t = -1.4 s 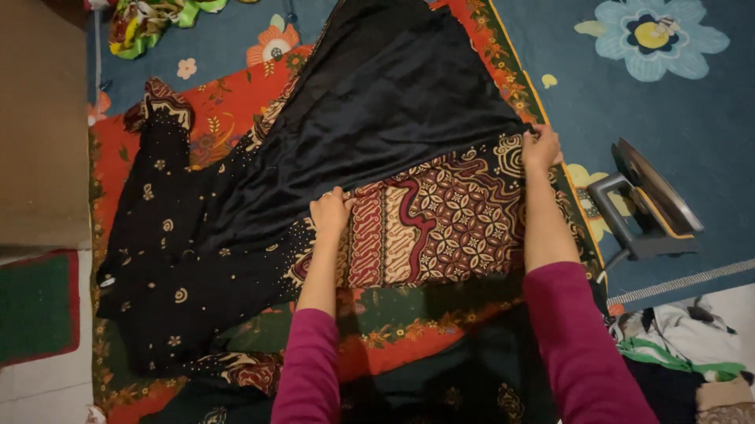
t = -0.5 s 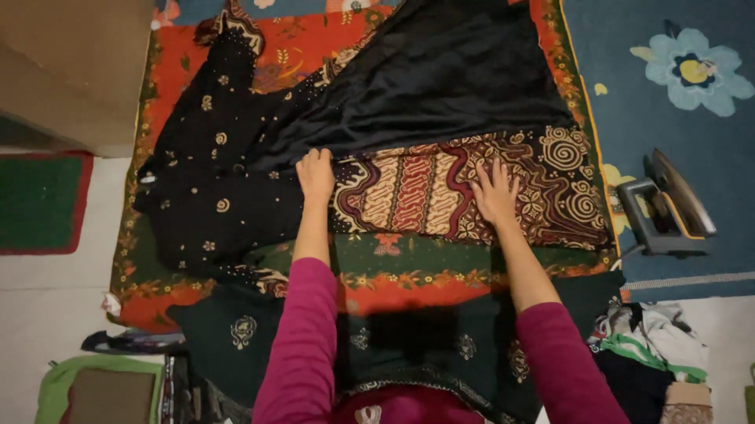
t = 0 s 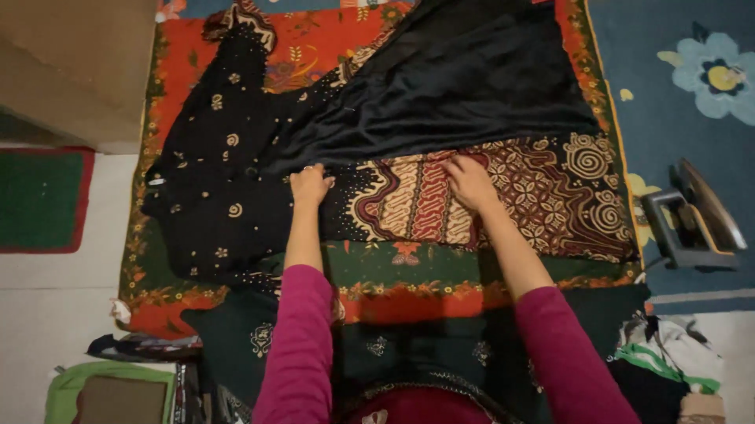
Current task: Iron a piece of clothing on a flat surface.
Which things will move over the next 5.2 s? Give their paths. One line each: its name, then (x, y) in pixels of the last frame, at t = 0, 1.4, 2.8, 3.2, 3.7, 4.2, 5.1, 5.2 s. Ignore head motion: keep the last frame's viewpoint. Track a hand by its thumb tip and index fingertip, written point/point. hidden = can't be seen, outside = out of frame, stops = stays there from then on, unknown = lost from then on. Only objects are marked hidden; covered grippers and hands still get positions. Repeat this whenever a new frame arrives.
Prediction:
black batik dress: (387, 153) (392, 161) (426, 171) (425, 171) (420, 172) stops
left hand: (331, 178)/(318, 170) (321, 176)/(313, 178) (420, 262)/(425, 251) (462, 268)/(469, 261) (485, 279)/(498, 272) (529, 294)/(532, 274) (565, 298)/(582, 272) (565, 297)/(582, 271)
right hand: (448, 179)/(442, 161) (418, 185)/(423, 160) (505, 266)/(503, 257) (562, 288)/(558, 279) (634, 276)/(640, 278) (637, 277)/(646, 285) (640, 286)/(642, 288) (646, 284)/(650, 288)

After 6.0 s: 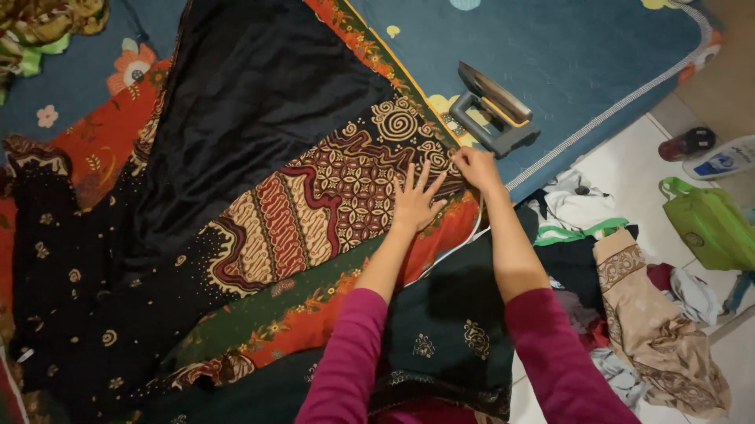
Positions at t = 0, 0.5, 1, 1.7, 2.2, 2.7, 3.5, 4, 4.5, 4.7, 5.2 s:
black batik dress: (238, 191) (235, 190) (237, 187) (233, 191) (240, 195) (236, 193) (242, 190) (243, 195) (244, 193) (251, 189) (252, 204)
grey electric iron: (493, 111) (493, 111) (493, 111) (493, 111) (493, 111) (493, 111) (493, 111) (493, 111) (493, 111) (493, 111) (521, 114)
left hand: (446, 201)/(446, 171) (446, 199)/(443, 169) (446, 198)/(443, 169) (448, 198)/(446, 168) (435, 192)/(435, 164) (435, 191)/(434, 161) (407, 120)/(401, 98) (397, 104)/(395, 97) (402, 98)/(394, 95) (410, 104)/(400, 79) (447, 202)/(444, 177)
right hand: (453, 156)/(457, 156) (466, 146)/(472, 147) (445, 145)/(452, 147) (453, 134)/(459, 135) (445, 138)/(449, 137) (430, 133)/(436, 128) (435, 129)/(440, 124) (436, 127)/(442, 123) (436, 125)/(442, 122) (443, 127)/(442, 107) (499, 138)/(499, 126)

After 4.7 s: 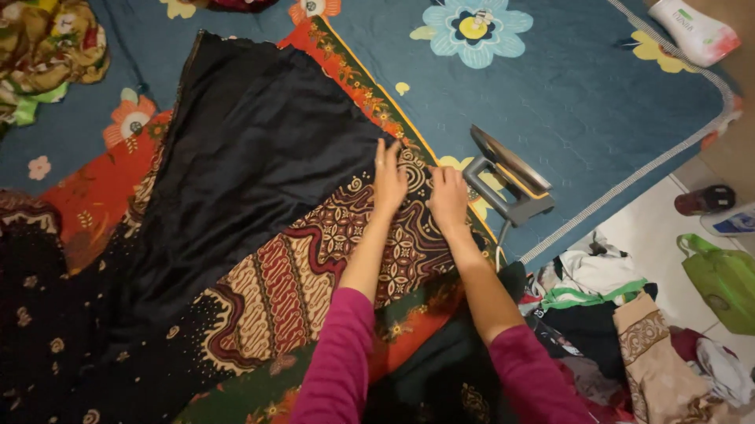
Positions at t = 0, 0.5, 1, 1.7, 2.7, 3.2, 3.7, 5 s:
grey electric iron: (510, 177) (514, 186) (501, 223) (492, 268) (467, 244) (467, 240) (441, 226) (421, 183)
left hand: (401, 165)/(391, 141) (440, 265)/(436, 239) (440, 275)/(435, 247) (420, 268)/(422, 249) (426, 270)/(416, 246) (425, 273)/(416, 244) (404, 264)/(386, 237) (401, 265)/(385, 237)
right hand: (435, 190)/(434, 170) (492, 199)/(492, 187) (503, 204)/(520, 179) (490, 248)/(492, 219) (470, 228)/(474, 200) (465, 222)/(469, 193) (444, 203)/(450, 175) (419, 166)/(431, 146)

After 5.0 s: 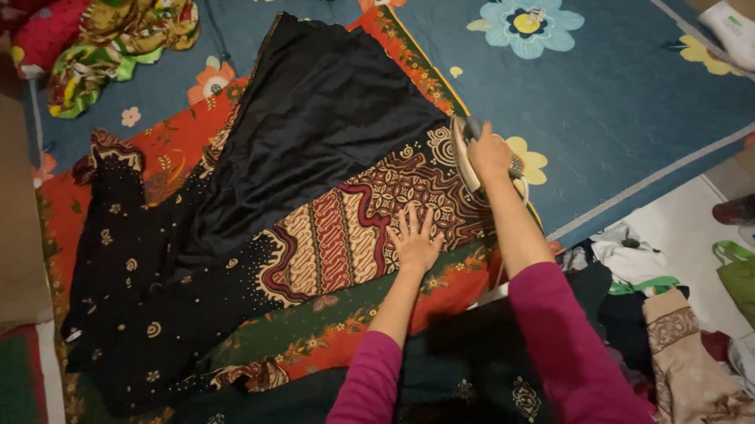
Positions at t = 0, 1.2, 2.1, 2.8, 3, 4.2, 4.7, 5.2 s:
grey electric iron: (474, 151) (511, 187) (476, 161) (460, 175) (481, 208) (524, 201) (537, 219) (497, 214)
left hand: (441, 234)/(429, 207) (414, 224)/(413, 206) (402, 216)/(403, 209) (403, 214)/(402, 206) (406, 215)/(406, 205) (457, 241)/(457, 240) (455, 241)/(456, 241) (427, 244)/(419, 217)
right hand: (470, 143)/(483, 126) (523, 183)/(523, 166) (483, 153)/(488, 137) (474, 166)/(475, 149) (492, 202)/(492, 182) (536, 195)/(546, 184) (545, 214)/(552, 197) (511, 211)/(509, 194)

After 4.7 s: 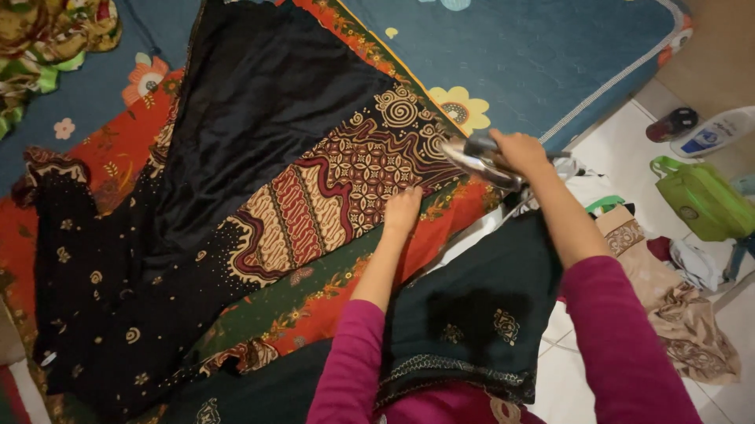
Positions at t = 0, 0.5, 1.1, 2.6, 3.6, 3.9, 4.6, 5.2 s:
grey electric iron: (484, 159) (448, 162) (421, 155) (407, 123) (382, 146) (405, 126) (378, 155) (463, 164)
left hand: (413, 195)/(414, 196) (387, 203)/(375, 179) (378, 205)/(359, 182) (316, 175)/(302, 158) (290, 169)/(284, 169) (287, 174)/(282, 170) (293, 186)/(285, 177) (406, 222)/(408, 215)
right hand: (491, 152)/(494, 135) (460, 157)/(455, 141) (436, 147)/(431, 132) (416, 112)/(417, 97) (396, 135)/(394, 127) (418, 108)/(423, 98) (390, 150)/(384, 142) (468, 160)/(474, 144)

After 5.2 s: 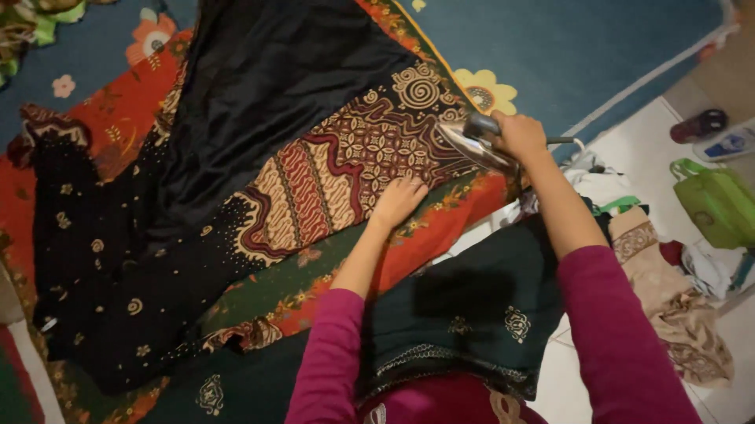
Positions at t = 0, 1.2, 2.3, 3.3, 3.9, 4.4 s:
grey electric iron: (480, 141) (387, 186) (475, 115) (495, 99) (487, 104) (475, 131)
left hand: (418, 197)/(420, 191) (357, 229)/(359, 222) (387, 119)/(382, 101) (392, 85)/(384, 72) (459, 173)/(468, 152) (358, 109)/(347, 92)
right hand: (486, 138)/(493, 122) (395, 179)/(392, 168) (485, 107)/(492, 96) (507, 96)/(518, 80) (500, 103)/(509, 84) (493, 126)/(484, 114)

